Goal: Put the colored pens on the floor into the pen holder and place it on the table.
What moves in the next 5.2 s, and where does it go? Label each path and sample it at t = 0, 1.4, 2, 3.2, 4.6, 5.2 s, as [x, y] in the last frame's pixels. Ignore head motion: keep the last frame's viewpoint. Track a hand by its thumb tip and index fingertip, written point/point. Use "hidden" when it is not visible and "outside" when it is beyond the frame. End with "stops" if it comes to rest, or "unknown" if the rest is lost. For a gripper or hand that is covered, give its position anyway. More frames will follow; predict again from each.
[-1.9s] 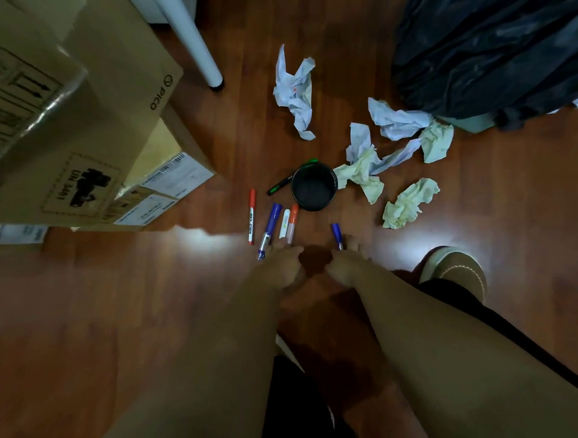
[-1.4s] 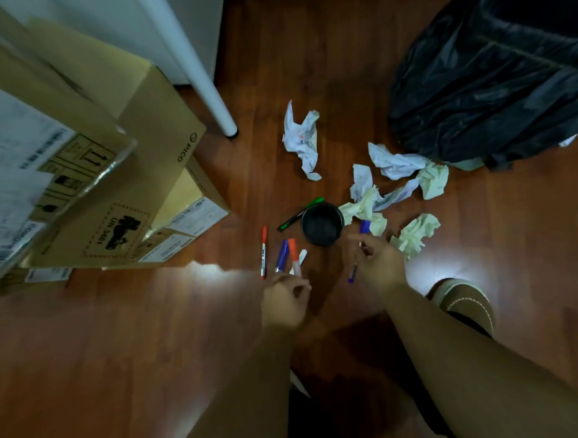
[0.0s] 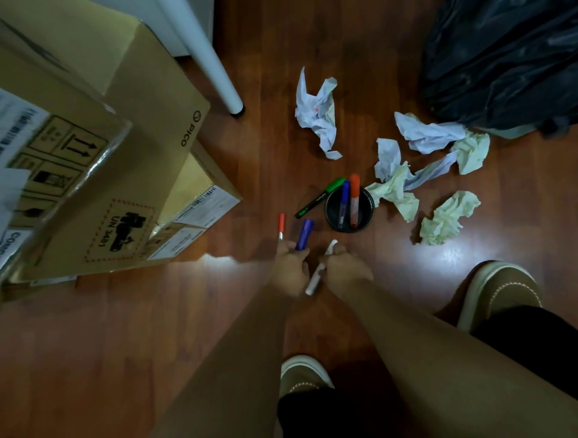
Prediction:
black mesh pen holder: [350, 209] [350, 209] [350, 209] [361, 214] hidden hidden
red-capped marker: [281, 231] [270, 231] [279, 250] [342, 212] hidden hidden
thick blue marker: [303, 240] [336, 204] [336, 204] [347, 199] hidden hidden
slim blue marker: [343, 204] [343, 204] [343, 204] [354, 197] hidden hidden
white highlighter with yellow-green tip: [321, 267] [356, 204] [356, 204] hidden hidden hidden
green-capped black marker: [320, 198] [320, 198] [337, 242] [368, 205] hidden hidden
left hand: [306, 257]/[306, 243] [277, 251]/[275, 242] [287, 253]/[259, 221] [341, 231]/[355, 213] unknown
right hand: [324, 269]/[327, 263] [301, 244]/[293, 228] [349, 274]/[331, 252] [372, 219]/[364, 222] unknown

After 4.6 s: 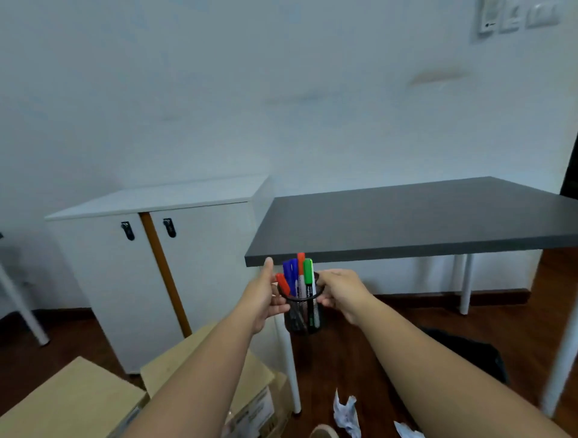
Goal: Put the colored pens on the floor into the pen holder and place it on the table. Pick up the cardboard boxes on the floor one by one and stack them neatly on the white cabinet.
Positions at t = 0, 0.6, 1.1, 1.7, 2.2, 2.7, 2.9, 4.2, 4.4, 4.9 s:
black mesh pen holder: [302, 309] [284, 227] [297, 223] [295, 204] [293, 194] [289, 189] stops
red-capped marker: [288, 294] [273, 216] [291, 215] [290, 198] [289, 189] [286, 184] stops
thick blue marker: [290, 281] [275, 205] [291, 204] [289, 187] [286, 179] [287, 179] [287, 178] hidden hidden hidden
slim blue marker: [295, 279] [280, 206] [295, 208] [293, 193] [290, 185] [290, 180] [290, 180] hidden hidden hidden
white highlighter with yellow-green tip: hidden [294, 215] [305, 216] [301, 199] [298, 192] [295, 186] [295, 186] hidden hidden hidden
orange-capped marker: [302, 275] [286, 199] [300, 204] [296, 189] [293, 182] [293, 177] [293, 176] hidden hidden hidden
green-capped black marker: [309, 285] [291, 210] [303, 212] [299, 196] [296, 187] [294, 182] stops
left hand: [270, 259]/[289, 281] [256, 197]/[272, 205] [281, 212]/[290, 210] [293, 212]/[287, 207] [289, 203]/[288, 201] [284, 198]/[283, 193] [285, 200]/[285, 196] [333, 279]/[319, 262] [345, 342]/[334, 313] [332, 413]/[321, 372]
right hand: [320, 286]/[310, 283] [295, 207]/[292, 206] [309, 210]/[305, 212] [307, 211]/[301, 204] [304, 200]/[300, 193] [299, 194]/[296, 189] [300, 195]/[295, 191] [393, 289]/[395, 268] [450, 351]/[450, 334] [465, 424]/[456, 390]

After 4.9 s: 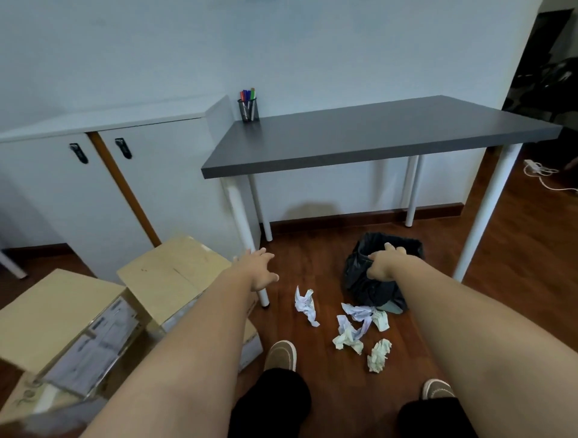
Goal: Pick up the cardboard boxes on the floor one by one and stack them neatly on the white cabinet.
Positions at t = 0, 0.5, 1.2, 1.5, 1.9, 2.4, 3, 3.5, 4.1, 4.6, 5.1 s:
cardboard box with overlapping labels and red mark: [176, 283] [176, 283] [183, 282] [181, 279] [140, 233] [105, 73] [162, 87] [180, 82] stops
plain-topped PICO cardboard box: hidden [212, 331] [212, 331] [212, 331] [212, 331] [212, 331] [212, 331] [212, 331] [212, 331] [212, 331] [199, 291]
left hand: [277, 274]/[271, 251] [158, 314]/[147, 293] [169, 311]/[159, 321] [172, 299]/[169, 313] [111, 261]/[109, 263] [68, 100]/[41, 91] [141, 103]/[110, 73] [180, 105]/[174, 97] [175, 116]/[165, 108] [165, 237]/[150, 235] [172, 304]/[158, 298]
right hand: [373, 272]/[374, 255] [265, 284]/[264, 265] [231, 274]/[243, 267] [218, 265]/[223, 267] [176, 216]/[183, 214] [148, 83]/[169, 76] [185, 68]/[185, 46] [204, 67]/[199, 49] [199, 89]/[208, 64] [158, 193]/[152, 190] [225, 303]/[237, 311]

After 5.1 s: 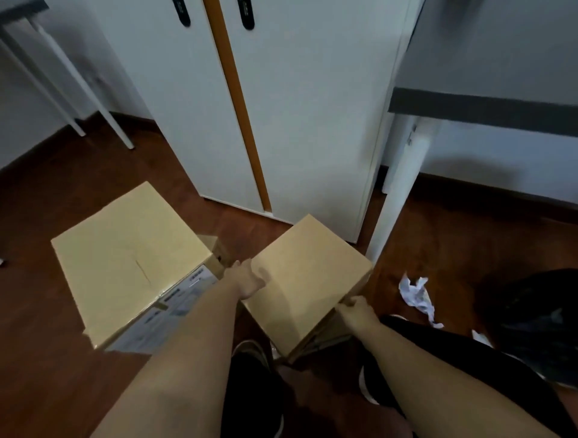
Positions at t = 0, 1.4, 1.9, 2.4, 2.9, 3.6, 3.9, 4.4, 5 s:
plain-topped PICO cardboard box: [305, 284] [251, 197] outside outside outside outside outside stops
cardboard box with black handwriting: [316, 345] [316, 345] [316, 345] [316, 345] [316, 345] [316, 345] [316, 345] [316, 345] [299, 292]
left hand: [265, 280]/[248, 258] [224, 245]/[195, 228] [33, 26]/outside outside outside outside outside [285, 165]/[274, 157] [290, 336]/[285, 320]
right hand: [332, 303]/[342, 310] [319, 233]/[322, 196] outside outside outside outside outside [292, 156]/[288, 154] [340, 319]/[349, 306]

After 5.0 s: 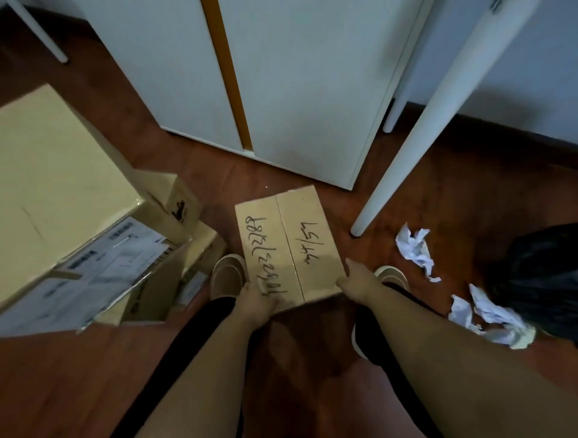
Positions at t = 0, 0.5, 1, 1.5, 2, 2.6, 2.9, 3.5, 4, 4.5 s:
cardboard box with black handwriting: [288, 247] [299, 239] hidden hidden hidden hidden hidden outside outside outside
left hand: [277, 299]/[271, 279] [261, 231]/[250, 229] [129, 29]/outside unknown
right hand: [338, 280]/[348, 263] [337, 222]/[343, 218] outside unknown

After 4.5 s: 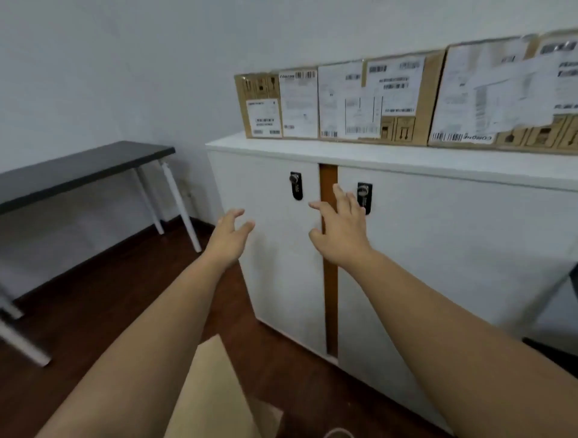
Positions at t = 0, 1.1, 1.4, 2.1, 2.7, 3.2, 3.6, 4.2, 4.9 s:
cardboard box with taped seam and white labels: [210, 397] [202, 429] [200, 276] outside outside outside outside outside outside
left hand: [255, 218]/[244, 210] outside [164, 411]/[77, 312] outside outside [466, 32]/[464, 25] [500, 38]/[457, 4] [487, 48]/[456, 1] [464, 106]/[453, 56]
right hand: [314, 228]/[311, 199] outside/[276, 409] [297, 334]/[308, 285] outside outside outside outside outside outside

